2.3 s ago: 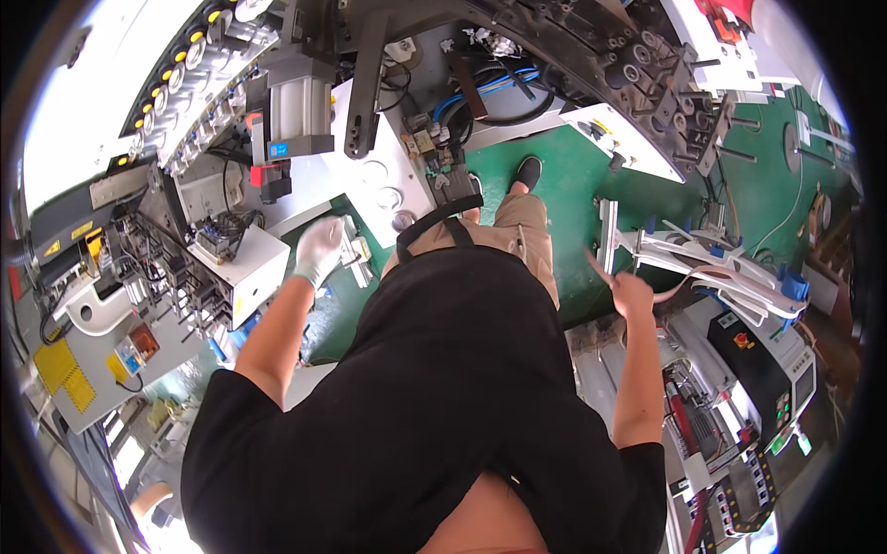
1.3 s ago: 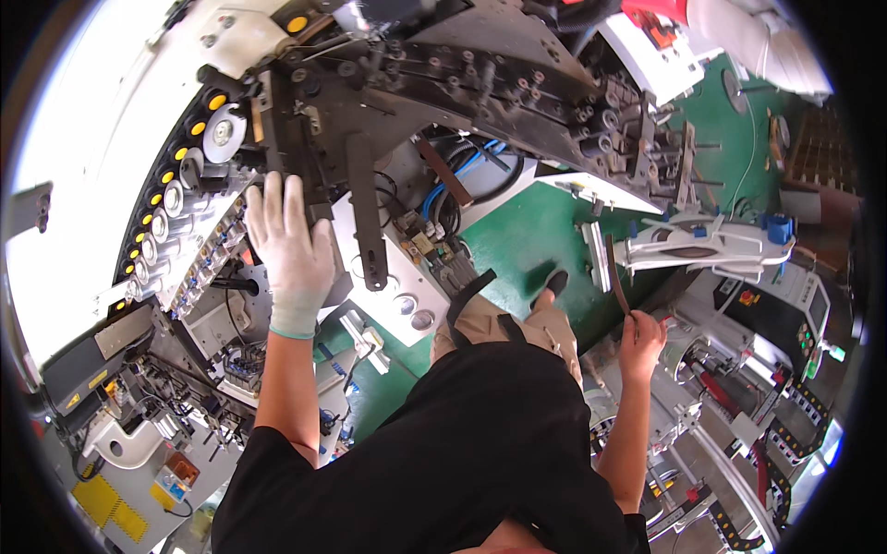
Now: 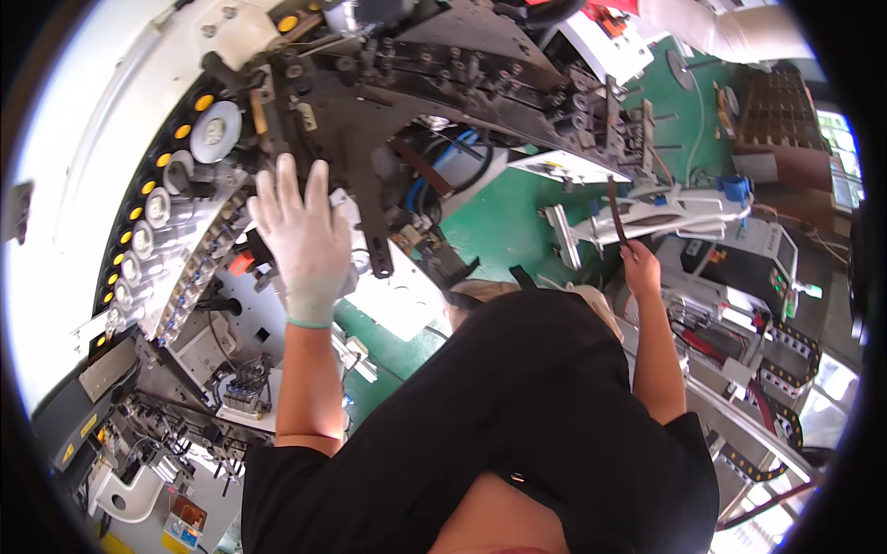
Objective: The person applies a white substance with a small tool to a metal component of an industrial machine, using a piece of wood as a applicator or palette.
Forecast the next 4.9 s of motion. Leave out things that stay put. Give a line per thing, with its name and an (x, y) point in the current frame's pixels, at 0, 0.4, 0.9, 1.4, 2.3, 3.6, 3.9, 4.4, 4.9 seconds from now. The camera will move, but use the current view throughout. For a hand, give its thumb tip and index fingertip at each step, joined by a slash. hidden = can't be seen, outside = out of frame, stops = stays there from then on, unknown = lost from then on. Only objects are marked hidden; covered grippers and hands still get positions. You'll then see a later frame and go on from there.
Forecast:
long brown edge-banding strip: (628, 248) (628, 253) (679, 281) (720, 308) (725, 168) (711, 145) (687, 147) (675, 139) (700, 143)
left hand: (333, 207)/(319, 164) (322, 201)/(312, 160) (309, 196)/(307, 156) (298, 190)/(295, 151) (405, 213)/(392, 188) (552, 178)/(544, 179) (554, 183)/(539, 181) (532, 171)/(523, 172) (506, 214)/(490, 214)
right hand: (624, 248)/(627, 244) (615, 250)/(616, 245) (636, 276)/(639, 269) (664, 289)/(668, 282) (669, 170)/(663, 163) (657, 157)/(650, 142) (634, 159)/(637, 159) (623, 144)/(622, 142) (650, 150)/(646, 145)

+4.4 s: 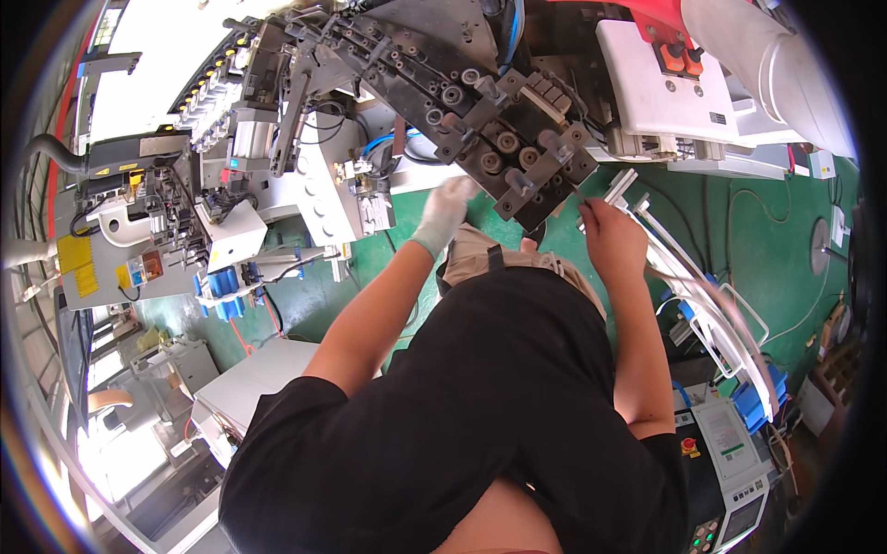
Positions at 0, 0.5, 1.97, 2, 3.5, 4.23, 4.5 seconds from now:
long brown edge-banding strip: (596, 215) (617, 238) (368, 195) (368, 195) hidden hidden hidden
screwdriver with black and teal handle: hidden hidden (433, 130) (422, 133) (220, 14) (270, 1) outside
left hand: (468, 181)/(473, 182) (432, 208)/(431, 204) (296, 209)/(311, 199) (296, 205)/(312, 195) (242, 160)/(237, 146) (258, 149)/(257, 139) (255, 148)/(256, 139)
right hand: (583, 209)/(592, 211) (629, 244)/(633, 238) (454, 143)/(448, 150) (448, 149)/(440, 156) (175, 13)/(192, 3) (279, 1)/outside outside

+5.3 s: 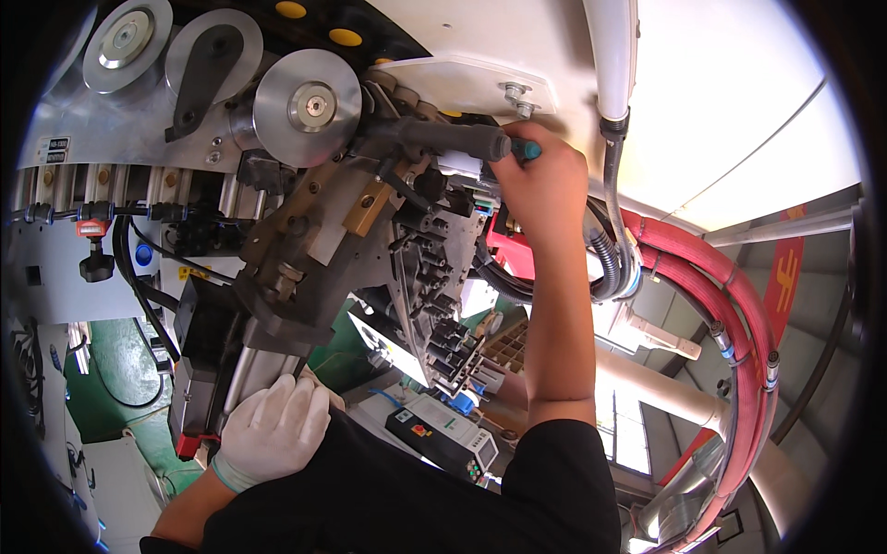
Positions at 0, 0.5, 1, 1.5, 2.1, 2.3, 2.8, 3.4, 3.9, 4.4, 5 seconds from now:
screwdriver with black and teal handle: (509, 144) (516, 142) (529, 152) (546, 169) (595, 276) (607, 334) (458, 393) (349, 290) (338, 340) (353, 351) (366, 385)
flat brown wooden stick with white paste: (307, 285) (307, 285) (307, 285) (307, 285) (307, 285) (307, 285) (307, 285) (304, 272) (300, 307) (347, 370) (369, 391)
left hand: (314, 410)/(314, 389) (318, 409)/(316, 390) (316, 410)/(316, 393) (315, 409)/(315, 392) (305, 401)/(311, 379) (307, 399)/(309, 376) (298, 403)/(313, 384) (305, 304)/(295, 300) (290, 325)/(291, 321) (325, 414)/(310, 388) (343, 416)/(336, 403)
right hand: (485, 133)/(501, 143) (496, 130)/(514, 142) (511, 139)/(525, 145) (527, 158)/(540, 162) (600, 308)/(617, 295) (632, 389)/(632, 350) (477, 417)/(479, 401) (367, 310)/(356, 295) (348, 361)/(337, 351) (358, 374)/(346, 368) (367, 410)/(369, 396)

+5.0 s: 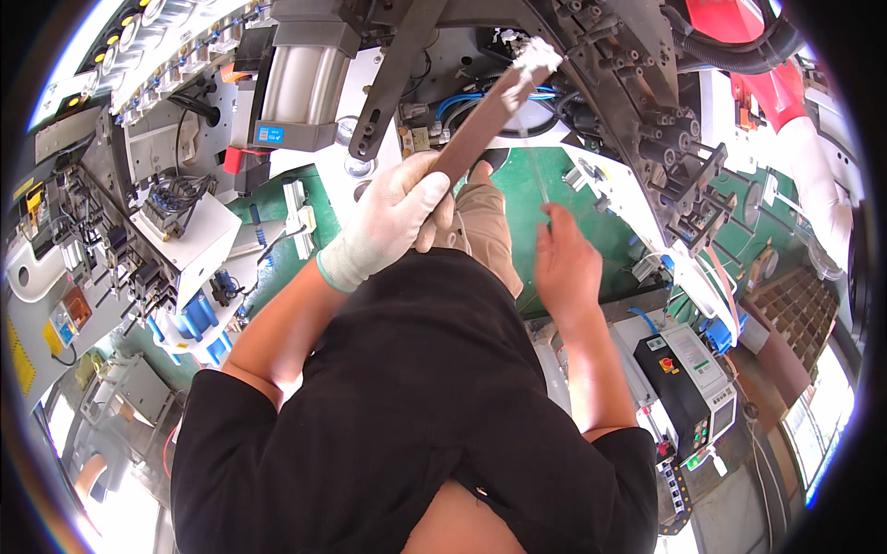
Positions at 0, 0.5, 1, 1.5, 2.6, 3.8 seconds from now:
screwdriver with black and teal handle: (541, 187) (545, 187) (588, 169) (554, 196) (591, 190) (560, 220)
flat brown wooden stick with white paste: (478, 127) (484, 118) (483, 171) (499, 166) (488, 188) (478, 87)
left hand: (446, 172)/(461, 175) (451, 162)/(475, 178) (444, 199)/(459, 227) (443, 207)/(459, 233) (421, 217)/(433, 255) (401, 157)/(414, 135)
right hand: (540, 228)/(547, 208) (556, 215)/(525, 230) (583, 186)/(585, 180) (558, 215)/(555, 218) (593, 195)/(596, 203) (581, 255)/(534, 219)

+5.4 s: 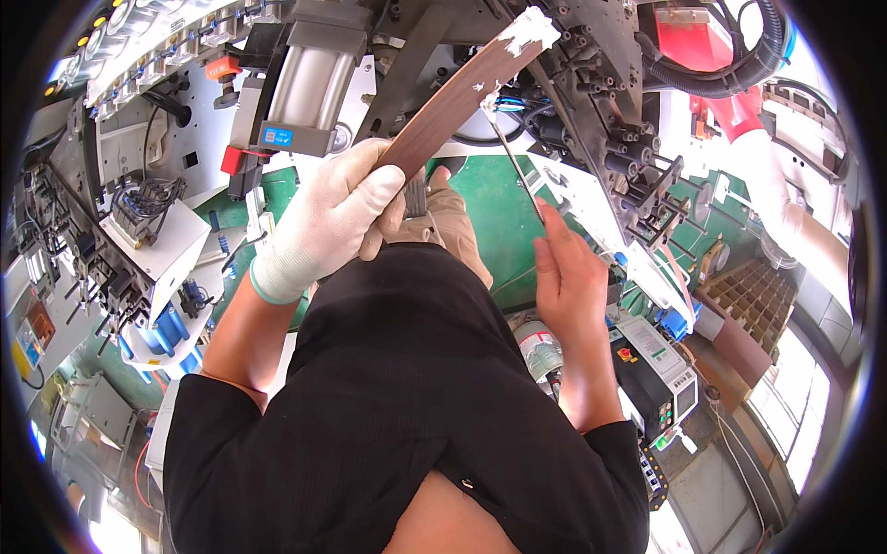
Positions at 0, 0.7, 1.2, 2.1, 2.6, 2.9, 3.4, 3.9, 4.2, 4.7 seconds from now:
screwdriver with black and teal handle: (531, 197) (567, 203) (530, 197) outside outside outside outside outside outside outside
flat brown wooden stick with white paste: (448, 109) (425, 67) (505, 145) (233, 18) (251, 72) (268, 73) (254, 90) (260, 91) (289, 70) (325, 61)
left hand: (397, 166)/(414, 174) (379, 125)/(404, 137) (394, 154)/(398, 118) (240, 90)/(272, 66) (253, 116)/(280, 88) (252, 111)/(285, 90) (244, 103)/(296, 105) (252, 106)/(291, 100) (260, 101)/(298, 105) (279, 113)/(295, 92)
right hand: (538, 241)/(538, 201) (567, 250)/(548, 202) (540, 200)/(506, 186) unknown

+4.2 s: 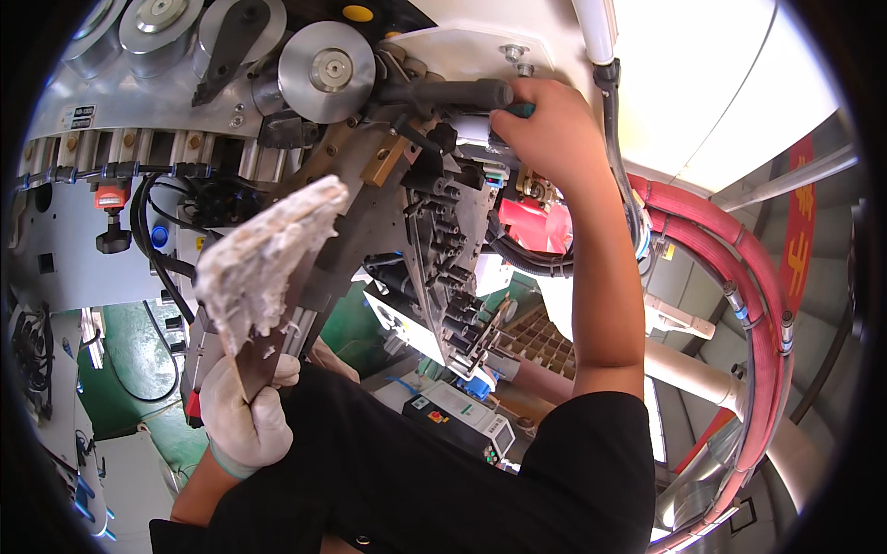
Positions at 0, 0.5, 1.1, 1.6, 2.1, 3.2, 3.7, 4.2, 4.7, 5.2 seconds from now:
screwdriver with black and teal handle: (509, 109) (527, 111) (521, 109) (528, 110) (523, 113) (538, 114) (544, 140) (585, 267) (437, 358) (434, 373)
flat brown wooden stick with white paste: (263, 325) (312, 334) (333, 347) (362, 351) (351, 352) (338, 362) (359, 364) (226, 214) (310, 341) (458, 351)
left hand: (268, 386)/(277, 364) (280, 389)/(277, 356) (284, 396)/(276, 361) (287, 392)/(291, 370) (283, 391)/(288, 369) (282, 400)/(272, 354) (285, 391)/(278, 359) (249, 362)/(257, 332) (321, 403)/(319, 371) (436, 396)/(433, 372)
right hand: (503, 117)/(506, 105) (525, 116)/(531, 104) (514, 116)/(526, 101) (522, 120)/(534, 105) (518, 119)/(530, 106) (522, 117)/(532, 108) (550, 142)/(553, 133) (637, 305)/(613, 282) (439, 396)/(425, 372) (438, 394)/(423, 390)

